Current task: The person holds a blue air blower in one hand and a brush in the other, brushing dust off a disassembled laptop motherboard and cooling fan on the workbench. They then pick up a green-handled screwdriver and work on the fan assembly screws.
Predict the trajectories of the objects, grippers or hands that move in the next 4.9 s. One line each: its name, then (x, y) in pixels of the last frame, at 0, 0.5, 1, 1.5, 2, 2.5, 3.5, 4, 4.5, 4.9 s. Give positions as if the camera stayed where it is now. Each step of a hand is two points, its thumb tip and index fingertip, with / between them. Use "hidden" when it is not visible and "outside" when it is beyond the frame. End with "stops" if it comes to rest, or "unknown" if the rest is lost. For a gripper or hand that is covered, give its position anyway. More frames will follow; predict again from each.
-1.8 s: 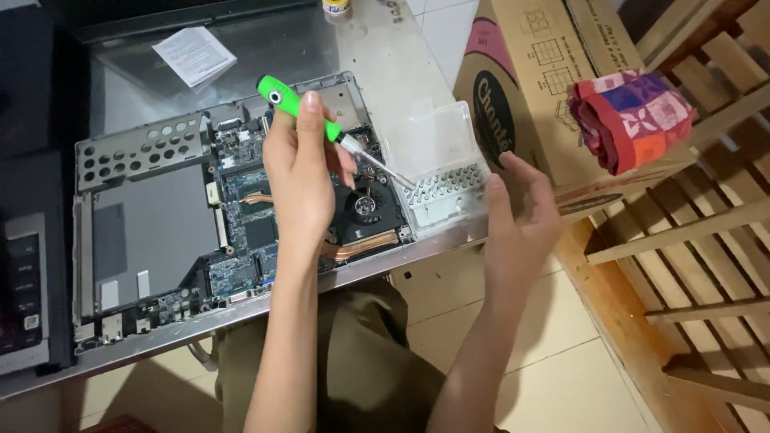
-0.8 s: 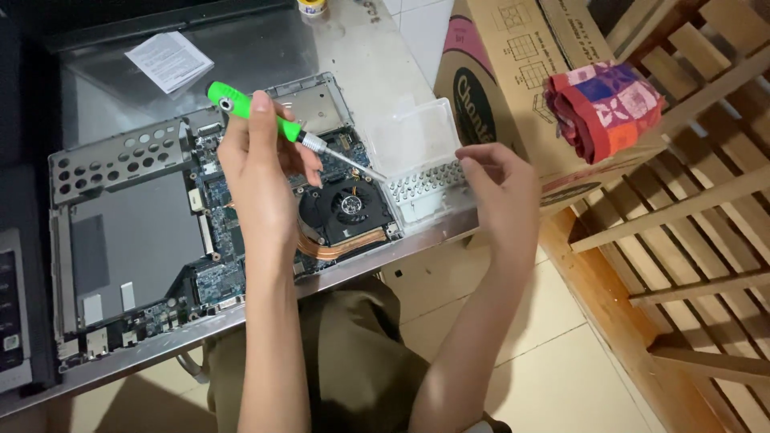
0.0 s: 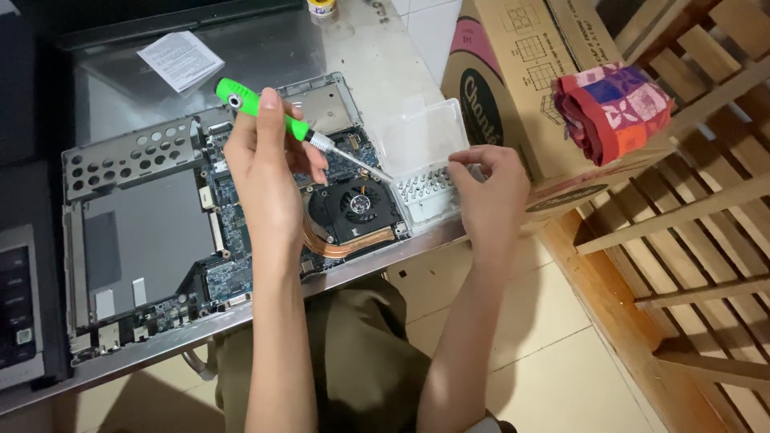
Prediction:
green-handled screwdriver: (301, 130) (317, 129) (323, 129) (298, 130) (177, 155) (221, 162) (243, 182) (245, 195) (237, 183) (227, 182)
small metal screwdriver bit: hidden (465, 155) (441, 157) (428, 157) (318, 198) (250, 214) (251, 232) hidden hidden hidden
left hand: (264, 95)/(298, 120) (279, 104)/(309, 122) (285, 108)/(316, 118) (252, 108)/(286, 120) (131, 129)/(173, 139) (219, 152)/(208, 162) (179, 168)/(191, 123) (221, 181)/(208, 140) (224, 192)/(211, 157) (213, 186)/(185, 155)
right hand: (453, 166)/(458, 159) (492, 153)/(490, 145) (462, 161)/(461, 153) (442, 162)/(447, 150) (345, 204)/(342, 190) (278, 225)/(271, 215) (282, 230)/(284, 229) (257, 241)/(252, 192) (237, 208)/(243, 176) (242, 211)/(257, 197)

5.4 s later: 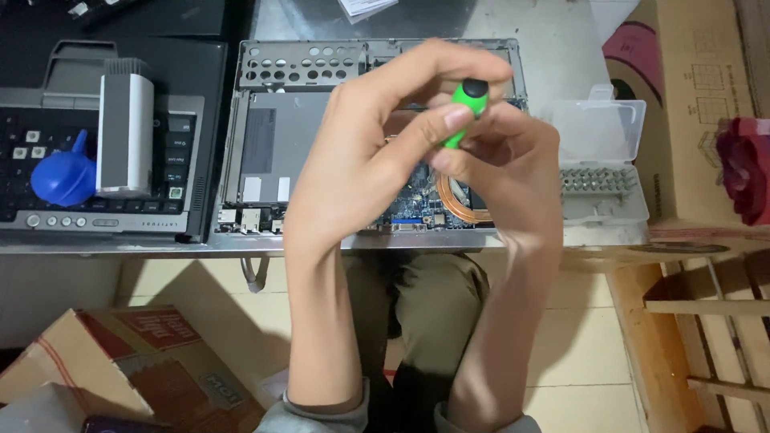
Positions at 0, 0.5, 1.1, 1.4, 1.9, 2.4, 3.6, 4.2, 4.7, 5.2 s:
green-handled screwdriver: (456, 135) (405, 87) (506, 93) (592, 84) (409, 40) (294, 32) (273, 39) (270, 41) (277, 37) (473, 56)
small metal screwdriver bit: hidden (455, 165) (607, 129) (733, 134) (681, 156) (649, 169) (625, 167) hidden hidden hidden
small metal screwdriver bit: hidden hidden hidden hidden hidden hidden hidden (618, 164) (700, 140) (679, 88)
left hand: (462, 113)/(488, 71) (380, 25)/outside (499, 86)/(503, 71) (571, 68)/(584, 57) (374, 34)/(408, 36) (236, 47)/(290, 51) (218, 52)/(270, 51) (213, 55)/(267, 53) (219, 41)/(275, 56) (421, 31)/(459, 42)
right hand: (439, 154)/(447, 127) (457, 166)/(448, 152) (598, 132)/(574, 128) (768, 136)/(746, 134) outside (653, 164)/(665, 160) (627, 168)/(638, 157) (622, 168)/(628, 154) (715, 129)/(707, 133) (754, 67)/(687, 77)

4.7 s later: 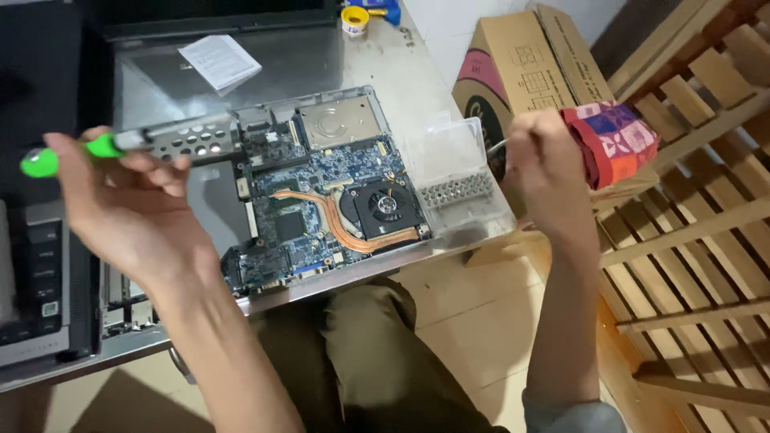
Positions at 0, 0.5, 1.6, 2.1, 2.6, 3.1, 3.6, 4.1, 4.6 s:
green-handled screwdriver: (115, 144) (284, 128) (271, 123) (247, 136) (238, 135) (199, 179) (251, 165) (248, 165) (252, 171)
small metal screwdriver bit: (497, 147) (426, 123) (399, 103) (373, 106) (364, 97) (273, 247) hidden hidden hidden
left hand: (52, 160)/(119, 160) (227, 120)/(272, 119) (212, 125)/(257, 113) (195, 127)/(224, 143) (186, 131)/(223, 136) (196, 146)/(209, 178) (267, 155)/(254, 167) (263, 157)/(255, 175) (268, 168)/(250, 152)
right hand: (500, 138)/(501, 141) (458, 102)/(430, 114) (438, 91)/(426, 93) (395, 96)/(390, 100) (427, 103)/(393, 67) (419, 181)/(403, 172) (382, 193)/(376, 184) (356, 170)/(348, 147) (262, 152)/(249, 114)

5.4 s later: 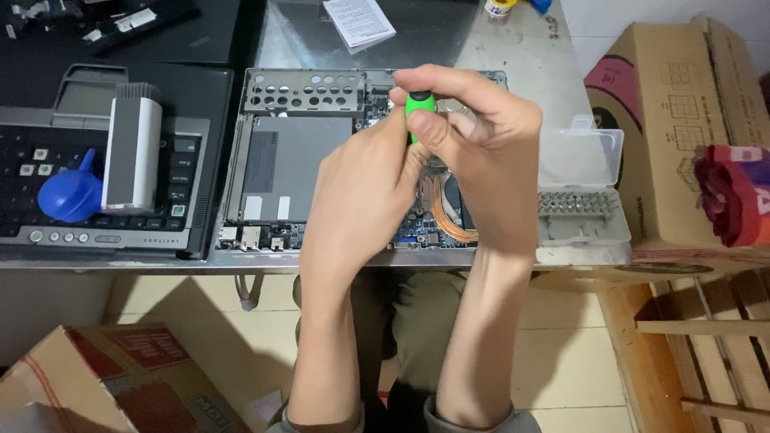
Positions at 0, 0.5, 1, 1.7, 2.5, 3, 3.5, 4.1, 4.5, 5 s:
green-handled screwdriver: (419, 132) (417, 132) (417, 131) (418, 132) (430, 136) (449, 148) (434, 144) (445, 145) (431, 149) (428, 151)
left hand: (432, 131)/(415, 124) (429, 130)/(412, 129) (430, 128)/(412, 129) (431, 131)/(415, 131) (433, 154)/(433, 120) (444, 166)/(443, 144) (442, 161)/(437, 140) (441, 159)/(441, 142) (443, 163)/(420, 141) (444, 167)/(427, 143)
right hand: (411, 115)/(411, 73) (412, 113)/(407, 73) (411, 110)/(409, 71) (413, 115)/(411, 76) (408, 129)/(415, 92) (451, 134)/(430, 102) (453, 102)/(436, 90) (471, 103)/(452, 90) (437, 117)/(432, 78) (421, 122)/(429, 102)

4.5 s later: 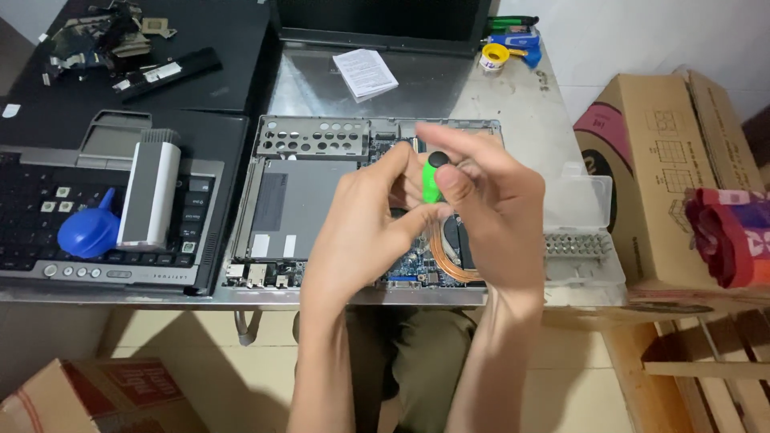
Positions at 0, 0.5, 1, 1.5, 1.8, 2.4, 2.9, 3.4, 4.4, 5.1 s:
green-handled screwdriver: (431, 195) (429, 197) (441, 188) (435, 203) (431, 203) (438, 200) (446, 217) (505, 214) (461, 224) (442, 215)
left hand: (442, 207)/(422, 188) (443, 211)/(428, 189) (430, 212)/(431, 192) (449, 220)/(443, 188) (454, 215)/(436, 174) (451, 217)/(438, 193) (452, 236)/(441, 200) unknown
right hand: (436, 169)/(431, 137) (422, 173)/(429, 155) (415, 182)/(442, 156) (443, 178)/(450, 161) (432, 171)/(435, 153) (428, 179)/(434, 149) (465, 177)/(444, 155) (535, 153)/(501, 132) (450, 213)/(471, 178) (431, 201)/(459, 172)

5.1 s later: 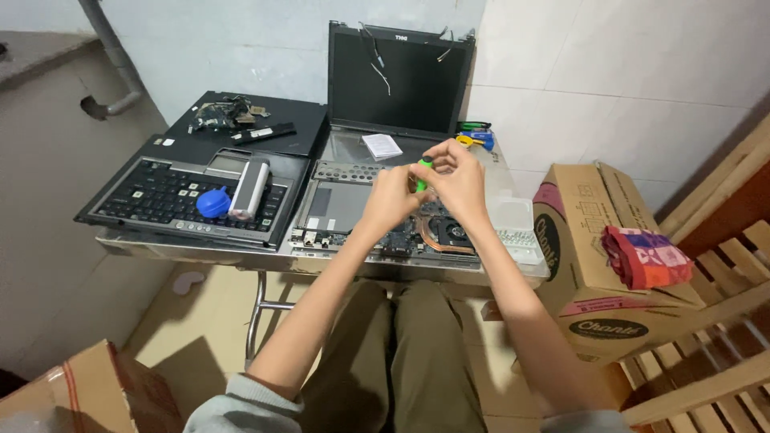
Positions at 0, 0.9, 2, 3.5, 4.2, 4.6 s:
green-handled screwdriver: (421, 184) (425, 188) (430, 196) (448, 182) stops
left hand: (431, 197)/(420, 182) (425, 197)/(424, 184) (434, 198)/(427, 191) (449, 193)/(451, 186) (453, 196)/(445, 190) (448, 199)/(451, 191)
right hand: (415, 168)/(427, 158) (425, 176)/(426, 162) (454, 248)/(445, 239) (452, 166)/(450, 161) stops

